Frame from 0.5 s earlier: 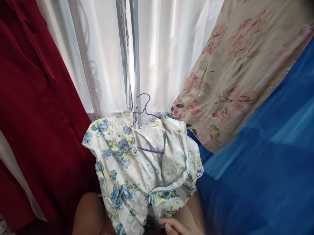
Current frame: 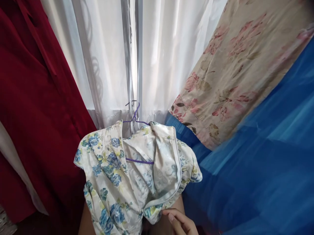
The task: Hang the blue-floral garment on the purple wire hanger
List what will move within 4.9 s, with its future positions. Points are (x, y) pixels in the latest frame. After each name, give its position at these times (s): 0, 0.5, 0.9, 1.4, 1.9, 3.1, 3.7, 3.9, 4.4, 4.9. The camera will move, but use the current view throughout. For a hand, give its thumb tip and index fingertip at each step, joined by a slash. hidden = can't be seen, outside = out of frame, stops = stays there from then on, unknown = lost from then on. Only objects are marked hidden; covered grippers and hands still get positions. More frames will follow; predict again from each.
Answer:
white garment with blue floral print: hidden (129, 165) (131, 163) (140, 154) (134, 157) (144, 158) (153, 186) (152, 192) (143, 192) (135, 174)

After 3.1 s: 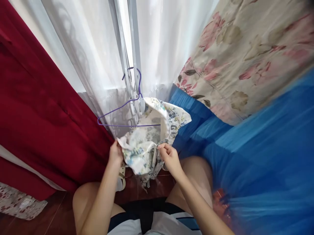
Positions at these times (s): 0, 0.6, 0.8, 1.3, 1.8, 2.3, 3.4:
white garment with blue floral print: (150, 140) (162, 171) (163, 178) (153, 180) (141, 160) (134, 150) (140, 152)
left hand: (118, 137)/(121, 138) (174, 170)/(176, 171) (160, 167)/(150, 139) (159, 191)/(158, 172) (117, 168)/(115, 172) (88, 127)/(96, 121) (100, 108)/(104, 106)
right hand: (160, 147)/(160, 152) (168, 148)/(161, 163) (163, 151)/(157, 165) (159, 202)/(165, 201) (161, 127)/(154, 113) (160, 129)/(160, 132) (160, 131)/(165, 135)

